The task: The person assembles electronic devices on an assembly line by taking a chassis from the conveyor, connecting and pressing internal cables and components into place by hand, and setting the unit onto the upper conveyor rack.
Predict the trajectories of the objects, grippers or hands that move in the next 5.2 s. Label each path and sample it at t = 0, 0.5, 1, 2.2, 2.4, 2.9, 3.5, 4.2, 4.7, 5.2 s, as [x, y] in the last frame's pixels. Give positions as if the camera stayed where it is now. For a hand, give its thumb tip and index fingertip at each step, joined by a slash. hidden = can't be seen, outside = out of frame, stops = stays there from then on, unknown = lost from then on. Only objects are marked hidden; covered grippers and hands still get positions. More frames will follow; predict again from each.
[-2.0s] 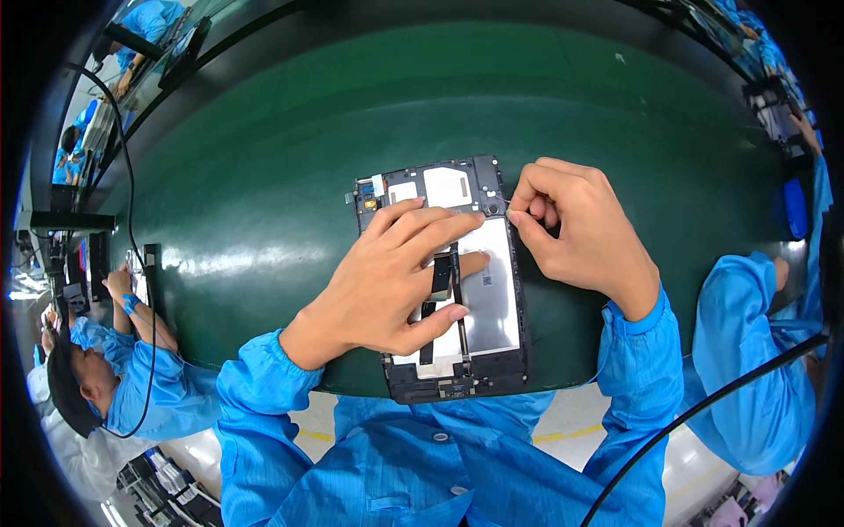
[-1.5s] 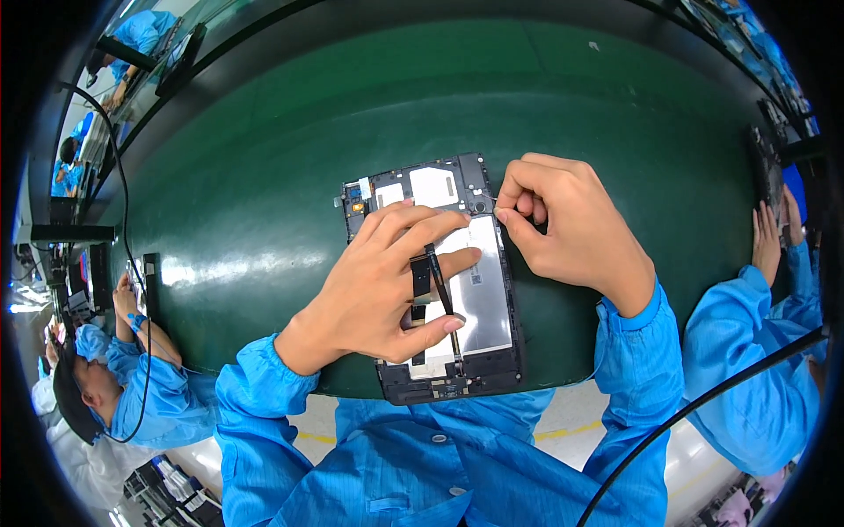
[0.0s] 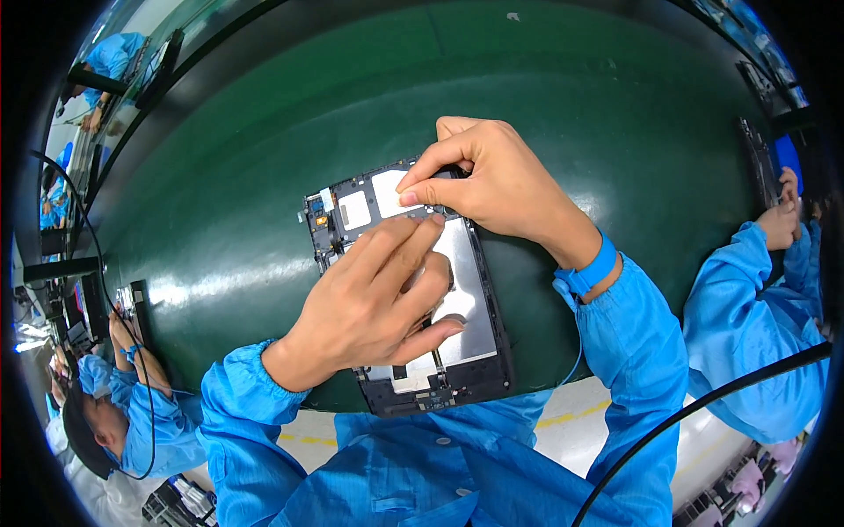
black tablet chassis with silver panel: [411, 286] [403, 282] [375, 295] [293, 303] [229, 245] [169, 124] [116, 169] stops
left hand: [447, 322]/[429, 270] [451, 319]/[435, 268] [455, 325]/[428, 262] [452, 400]/[478, 381] [395, 303]/[421, 280] [220, 158]/[218, 136] [279, 165]/[292, 146] [276, 164]/[289, 155] stops
right hand: [413, 197]/[407, 183] [411, 196]/[404, 182] [456, 201]/[415, 144] [465, 191]/[438, 124] [468, 157]/[461, 89] [454, 170]/[446, 107] [462, 175]/[445, 123] [463, 163]/[440, 130] [458, 159]/[445, 126] [465, 165]/[447, 133]

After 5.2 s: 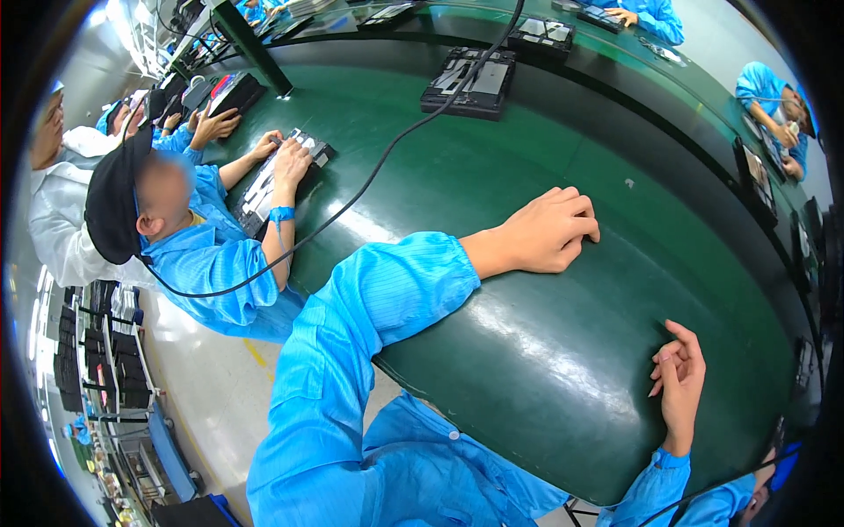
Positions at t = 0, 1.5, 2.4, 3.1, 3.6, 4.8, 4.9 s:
black tablet chassis with silver panel: hidden [802, 323] [802, 323] [755, 352] [629, 382] [609, 345] [608, 346]
left hand: [575, 236]/[590, 240] [579, 233]/[595, 237] [592, 252]/[609, 255] [588, 239]/[612, 227] [584, 270]/[580, 276] [524, 340]/[587, 304] [525, 340]/[588, 304]
right hand: [664, 350]/[667, 322] [660, 357]/[663, 326] [784, 352]/[771, 334] [693, 395]/[674, 410] [557, 508]/[540, 488] [592, 337]/[602, 331] [592, 337]/[603, 332]

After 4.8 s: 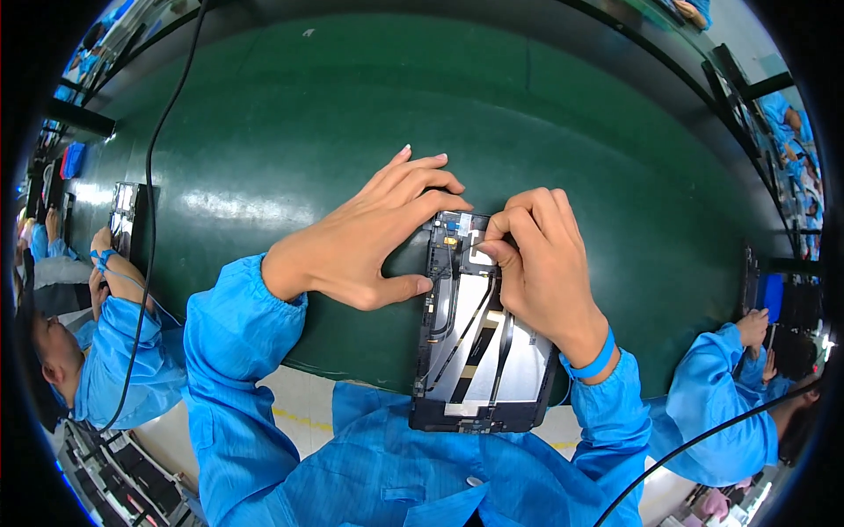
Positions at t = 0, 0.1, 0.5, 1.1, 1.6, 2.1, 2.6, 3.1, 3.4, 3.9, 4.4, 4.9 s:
black tablet chassis with silver panel: [484, 320] [482, 323] [488, 322] [489, 312] [504, 317] [503, 321] [503, 321] [511, 306] [521, 304] [540, 328] [570, 355] [601, 369]
left hand: [409, 280]/[466, 211] [409, 280]/[467, 211] [410, 280]/[466, 212] [412, 282]/[464, 216] [423, 275]/[457, 220] [431, 275]/[453, 217] [392, 273]/[423, 248] [396, 303]/[425, 290] [426, 331]/[432, 294] [430, 343]/[433, 289] [416, 345]/[436, 322] [444, 335]/[491, 321]
right hand: [489, 245]/[498, 237] [489, 245]/[498, 237] [490, 248]/[499, 240] [495, 279]/[500, 268] [492, 295]/[497, 288] [492, 296]/[502, 293] [508, 299]/[514, 295] [509, 318]/[503, 315] [506, 318]/[508, 315] [512, 319]/[517, 308] [534, 303]/[540, 301] [541, 293]/[551, 293]

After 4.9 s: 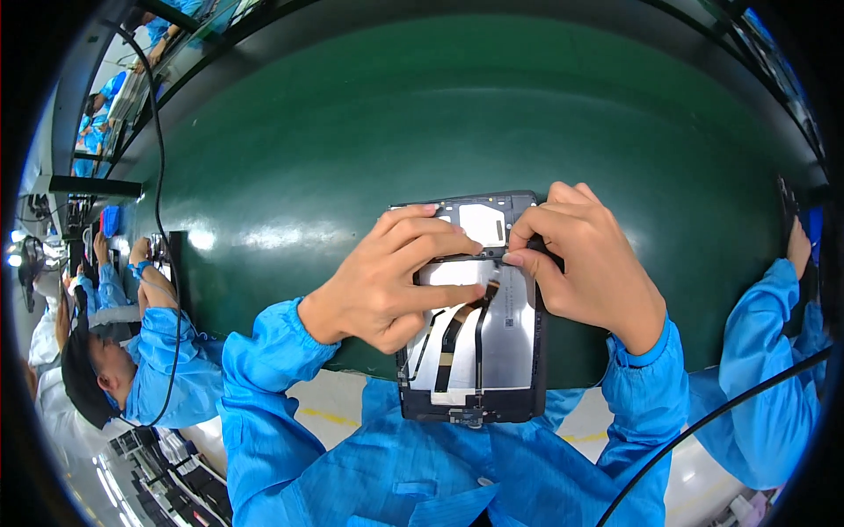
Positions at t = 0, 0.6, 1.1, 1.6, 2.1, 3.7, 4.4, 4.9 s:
left hand: [420, 311]/[469, 293] [430, 318]/[458, 310] [473, 319]/[466, 294] [474, 295]/[499, 268] [476, 296]/[502, 274] [479, 298]/[506, 268] [474, 299]/[498, 263] [482, 295]/[500, 256]
right hand: [523, 257]/[531, 254] [545, 268]/[553, 266] [546, 264]/[550, 261] [539, 263]/[548, 261] [539, 264]/[547, 262] [528, 242]/[541, 234] [508, 227]/[519, 218] [506, 222]/[516, 212]

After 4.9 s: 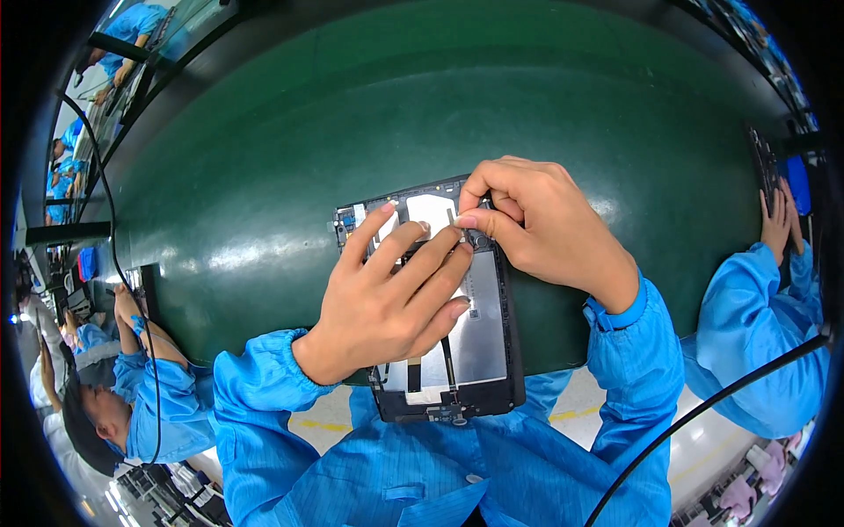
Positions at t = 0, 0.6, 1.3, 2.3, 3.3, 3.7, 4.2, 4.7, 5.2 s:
left hand: [449, 296]/[462, 253] [460, 297]/[471, 256] [448, 295]/[463, 261] [441, 295]/[452, 265] [454, 305]/[464, 267] [457, 303]/[470, 269] [454, 298]/[470, 268] [449, 288]/[465, 265] [377, 315]/[385, 291]
right hand: [463, 218]/[473, 206] [479, 218]/[487, 210] [454, 220]/[460, 211] [445, 220]/[445, 213] [444, 226]/[444, 214] [449, 229]/[450, 218] [444, 229]/[447, 218] [450, 221]/[448, 209] [468, 216]/[447, 184]

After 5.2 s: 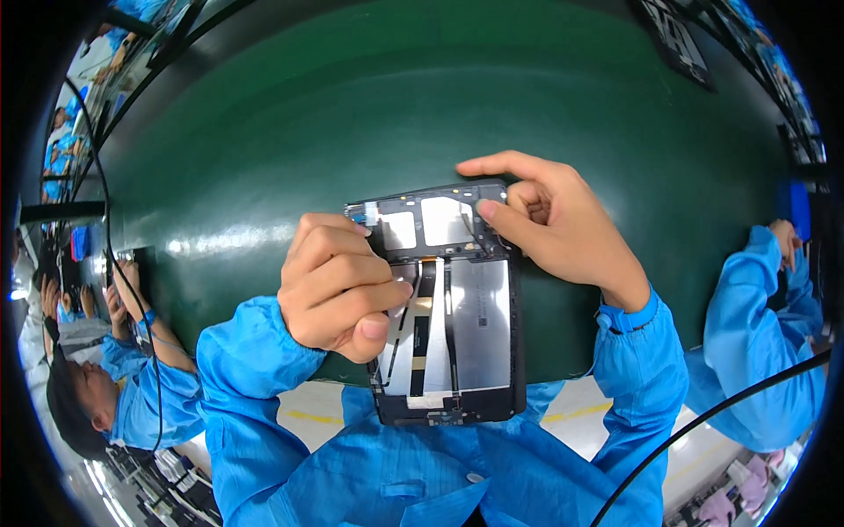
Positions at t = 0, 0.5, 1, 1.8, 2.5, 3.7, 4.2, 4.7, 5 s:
black tablet chassis with silver panel: [440, 303] [448, 307] [449, 306] [272, 9] stops
black tablet chassis with silver panel: [677, 42] [677, 42] [677, 42] [677, 42] outside outside outside [496, 279] [484, 300]
left hand: [393, 311]/[400, 285] [334, 343]/[351, 301] [427, 449]/[447, 426] [346, 93]/[356, 61] [358, 98]/[371, 71] [354, 100]/[365, 76] [362, 98]/[374, 76] [421, 145]/[437, 115] [414, 204]/[453, 147]
right hand: [487, 212]/[467, 177] [496, 210]/[477, 178] [501, 203]/[485, 174] [679, 92]/[643, 68] [689, 61]/[646, 39] [636, 23]/[596, 19] [604, 26]/[601, 36] [541, 421]/[523, 432] [537, 302]/[525, 268]

